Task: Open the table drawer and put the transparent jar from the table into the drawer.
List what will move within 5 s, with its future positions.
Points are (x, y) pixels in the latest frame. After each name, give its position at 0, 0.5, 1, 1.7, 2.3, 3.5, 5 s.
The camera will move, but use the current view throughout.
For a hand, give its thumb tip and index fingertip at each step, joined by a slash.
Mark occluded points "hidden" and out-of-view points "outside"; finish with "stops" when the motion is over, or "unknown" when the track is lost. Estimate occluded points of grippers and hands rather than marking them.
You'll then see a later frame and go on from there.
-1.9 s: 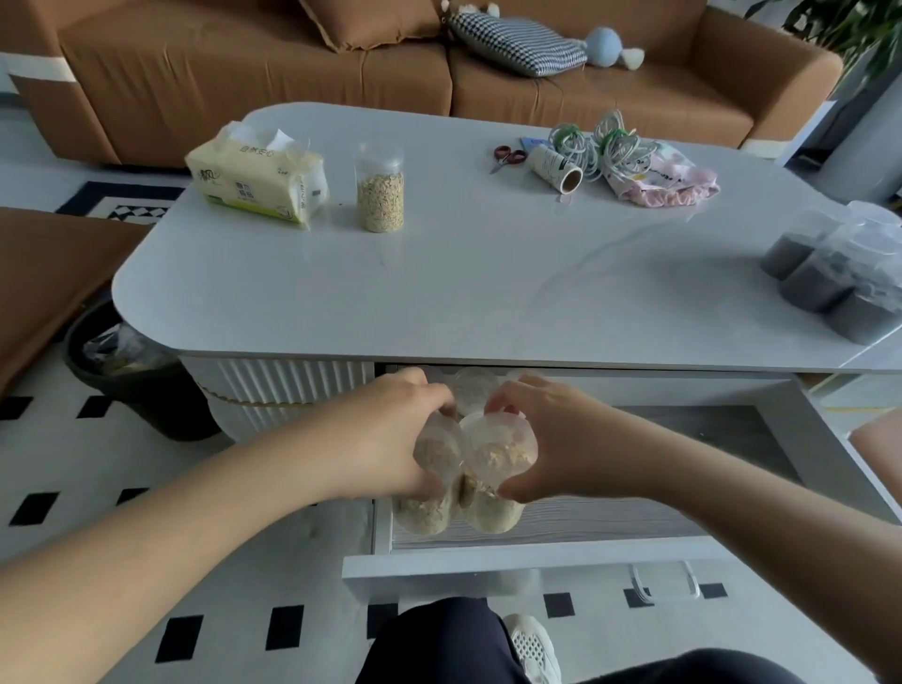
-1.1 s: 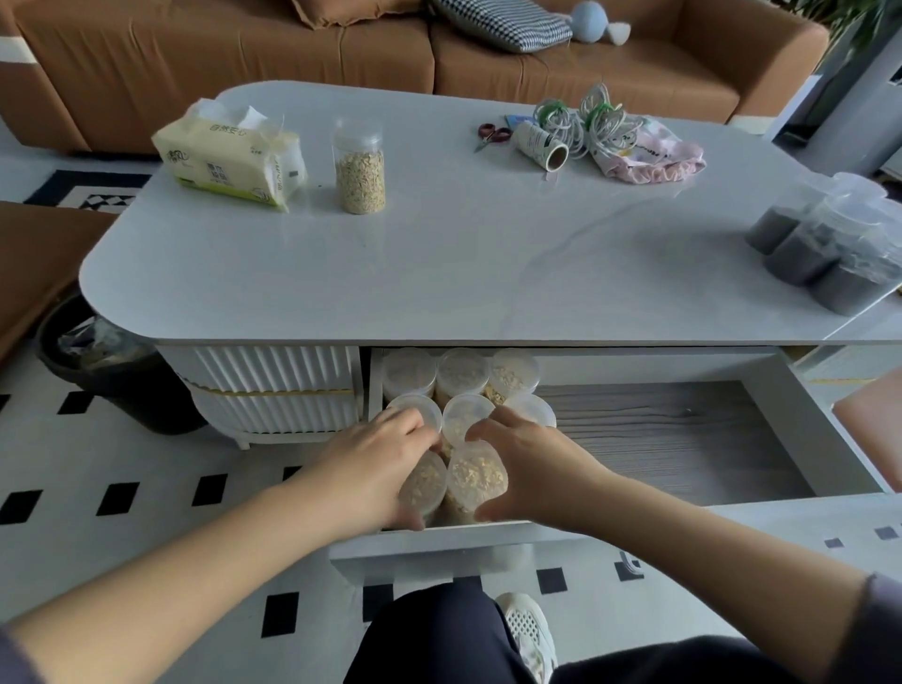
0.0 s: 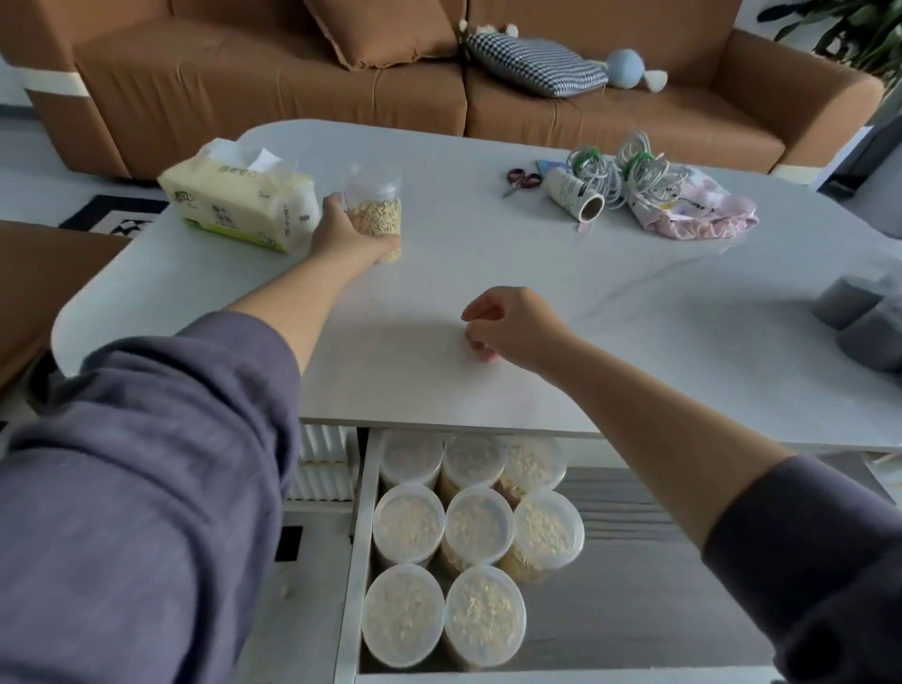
clear jar of oats: (374, 214) (515, 328) (628, 591) (559, 615) stops
clear jar of dark powder: (879, 330) (879, 330) (879, 330) (879, 330) (879, 330) outside (712, 476)
clear jar of dark powder: outside outside outside outside outside outside (766, 476)
left hand: (397, 235)/(347, 200) (526, 377)/(505, 318) (504, 491)/(539, 445) (531, 533)/(548, 496) (784, 433)/(786, 428) outside (692, 502)/(670, 517)
right hand: (478, 332)/(465, 325) (499, 337)/(505, 246) (600, 608)/(568, 481) (568, 657)/(550, 554) (901, 478)/(897, 428) outside (834, 529)/(831, 530)

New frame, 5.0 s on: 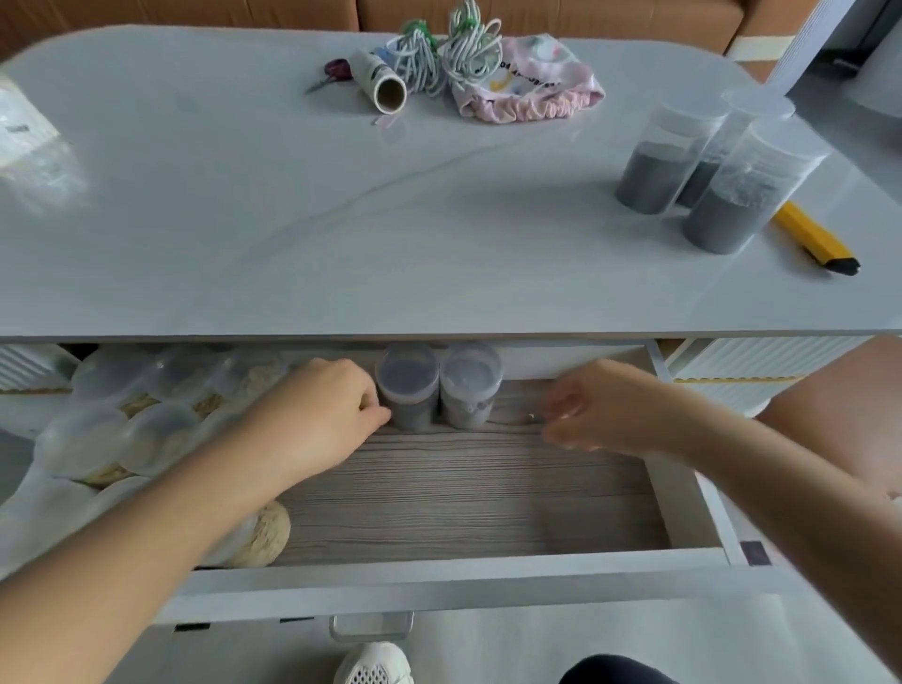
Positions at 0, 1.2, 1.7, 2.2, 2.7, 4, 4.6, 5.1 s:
clear jar of dark powder: (667, 155) (561, 235) (410, 441) (408, 442) (405, 435) stops
clear jar of dark powder: (751, 188) (674, 259) (492, 435) (471, 441) stops
clear jar of dark powder: (733, 137) (733, 137) (733, 137) (733, 137) (733, 137) (607, 284) (459, 501) (440, 517)
yellow utility knife: (813, 237) (813, 237) (813, 237) (813, 237) (813, 237) (676, 403) (571, 451) (544, 454)
left hand: (389, 407)/(369, 423) (579, 285)/(567, 175) (426, 496)/(428, 390) (404, 469)/(405, 391) (593, 262)/(570, 230) (629, 308)/(622, 213) (441, 540)/(522, 464) (402, 510)/(478, 487)
right hand: (548, 426)/(556, 428) (638, 287)/(680, 220) (490, 474)/(482, 382) (474, 474)/(495, 408) (700, 274)/(695, 264) (650, 396)/(654, 384) (553, 461)/(567, 446) (536, 454)/(543, 448)

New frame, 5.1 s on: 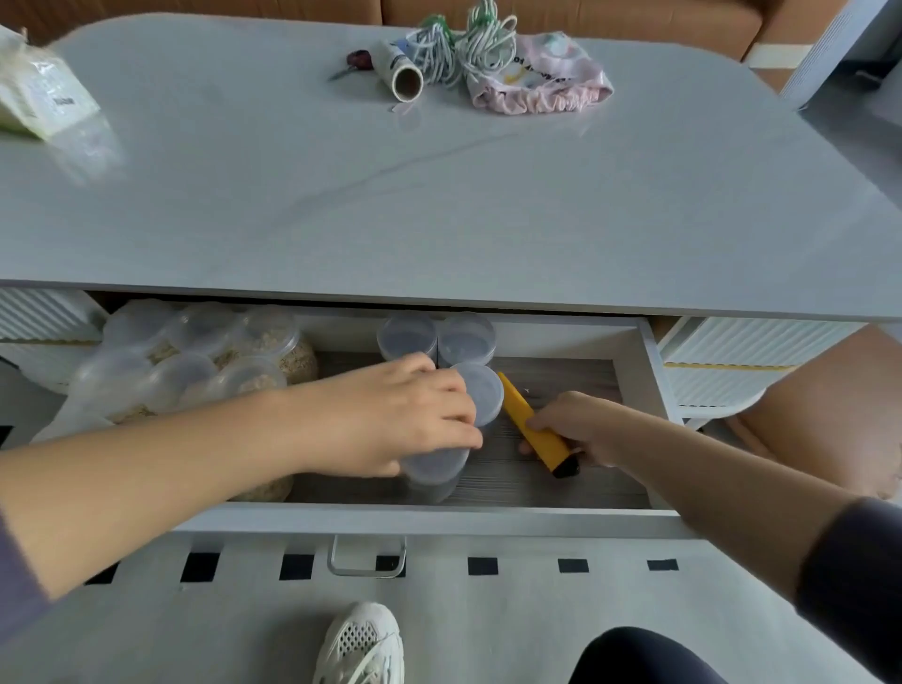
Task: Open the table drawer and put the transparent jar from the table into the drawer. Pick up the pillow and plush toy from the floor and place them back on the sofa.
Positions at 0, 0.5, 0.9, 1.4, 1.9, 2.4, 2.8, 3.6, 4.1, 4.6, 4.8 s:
white table drawer: (374, 430) (374, 430) (374, 430) (365, 405) (381, 354) (396, 349) (447, 368) hidden hidden hidden hidden
large brown pillow: (832, 416) (832, 416) (832, 416) (832, 416) (832, 416) (832, 416) (832, 416) (832, 416) (832, 416) (832, 416) (768, 353)
left hand: (398, 458)/(470, 441) (388, 474)/(468, 435) (378, 456)/(449, 422) (314, 433)/(327, 370) (365, 343)/(333, 251) (349, 336)/(344, 258) (650, 354)/(681, 318) outside outside (782, 298)/(718, 318) (726, 308)/(682, 341)
right hand: (528, 424)/(535, 420) (545, 434)/(554, 431) (563, 432)/(562, 436) (484, 466)/(485, 409) (469, 346)/(493, 275) (476, 320)/(500, 281) (811, 386)/(812, 350) outside outside (863, 307)/(862, 272) (816, 314)/(826, 289)

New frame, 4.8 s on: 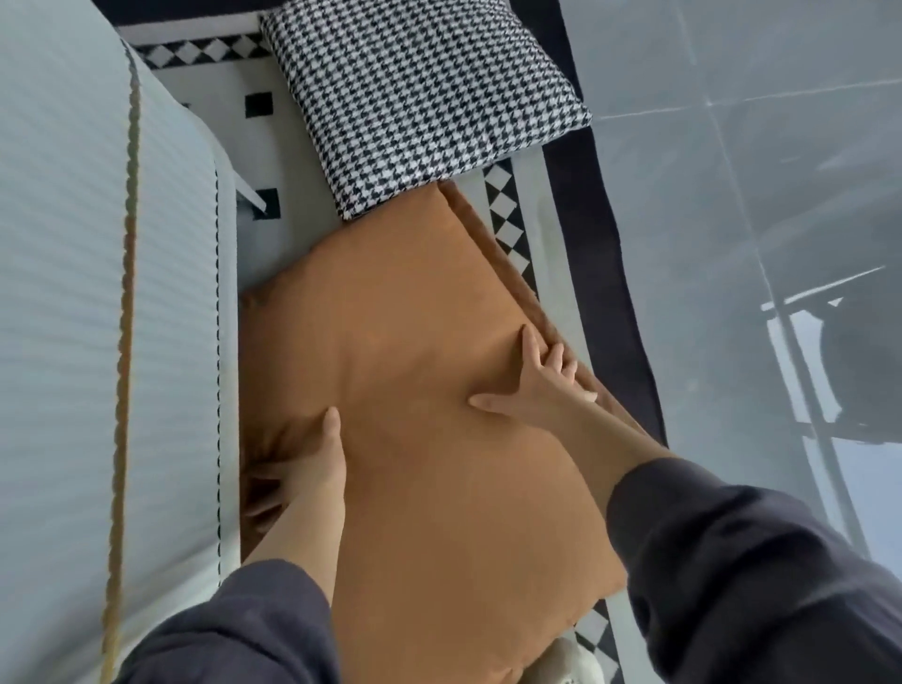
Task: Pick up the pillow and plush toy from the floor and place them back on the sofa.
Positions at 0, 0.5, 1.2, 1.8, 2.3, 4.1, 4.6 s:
large brown pillow: (430, 444) (490, 411) hidden hidden hidden outside outside
houndstooth pillow: (420, 92) (420, 92) (420, 92) (420, 92) (420, 92) (420, 92) (417, 68)
left hand: (332, 405)/(257, 476) (359, 384)/(357, 417) unknown
right hand: (474, 403)/(531, 325) (584, 365)/(619, 340) unknown

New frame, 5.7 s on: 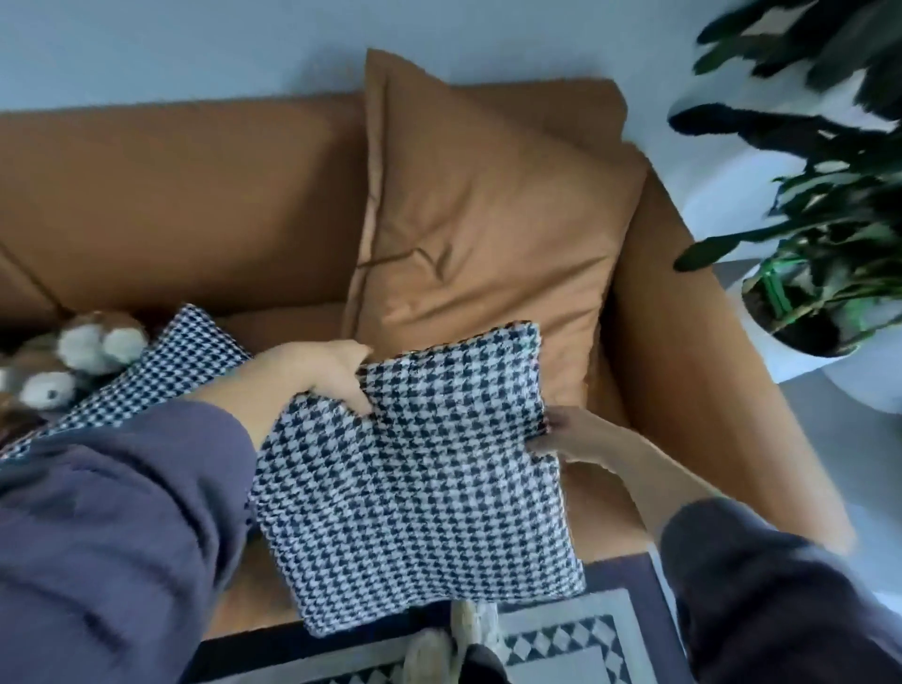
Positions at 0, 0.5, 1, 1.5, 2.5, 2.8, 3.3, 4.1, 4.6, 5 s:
large brown pillow: (493, 247) (493, 247) (493, 247) (493, 247) (493, 247) (493, 247) (490, 287) (474, 226) (441, 270) (467, 253)
houndstooth pillow: (420, 479) (309, 460) (214, 443) (207, 447) stops
light blue long-eared plush toy: hidden (330, 323) (354, 329) (335, 335) (194, 373) (189, 360) stops
right hand: (524, 448)/(517, 424) (375, 353)/(353, 348) (342, 377)/(322, 345) (338, 303)/(329, 298) (278, 313)/(293, 324) (418, 275)/(420, 281) (572, 325)/(610, 324) (448, 339)/(445, 341) (559, 261)/(604, 244) (597, 235)/(591, 231)

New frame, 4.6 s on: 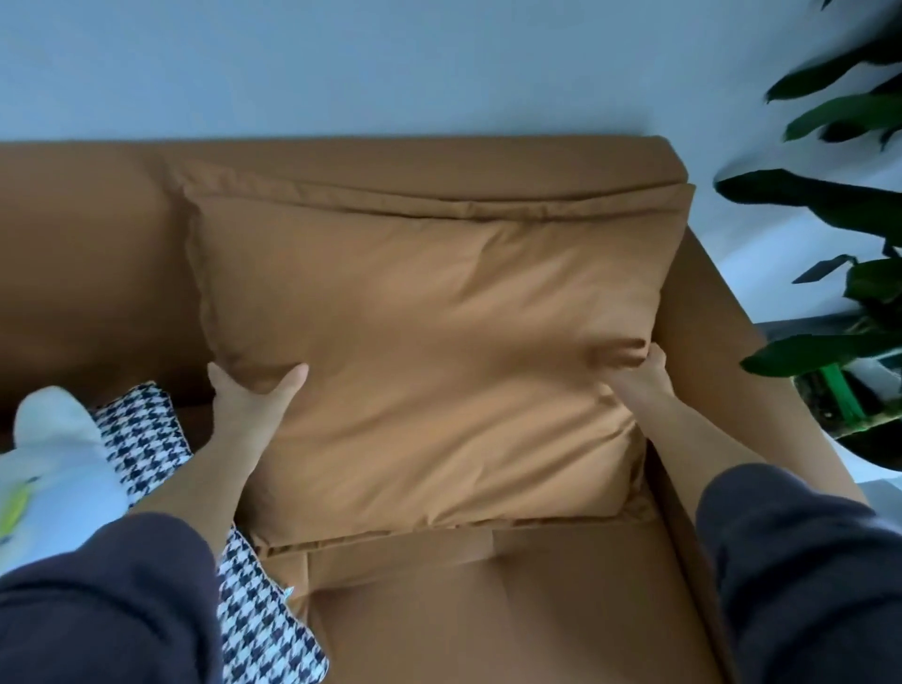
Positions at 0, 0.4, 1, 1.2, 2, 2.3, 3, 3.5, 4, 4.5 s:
large brown pillow: (437, 360) (470, 337) (468, 319) stops
light blue long-eared plush toy: (54, 494) (54, 494) outside outside (548, 588) (584, 556) (601, 540) stops
brown and white plush toy: outside outside outside outside outside outside outside outside outside (14, 363)
left hand: (303, 364)/(208, 363) (308, 354)/(274, 353) (116, 496)/(61, 423) (65, 530)/(33, 472) (472, 595)/(483, 545) (544, 584)/(542, 536) (233, 511)/(258, 517) outside outside outside
right hand: (600, 369)/(655, 345) (651, 339)/(642, 331) (339, 452)/(345, 457) (207, 524)/(218, 525) (554, 581)/(568, 537) (600, 558)/(621, 505) (398, 545)/(383, 523) (41, 518)/(57, 463) (31, 494)/(32, 444) (6, 414)/(90, 359)

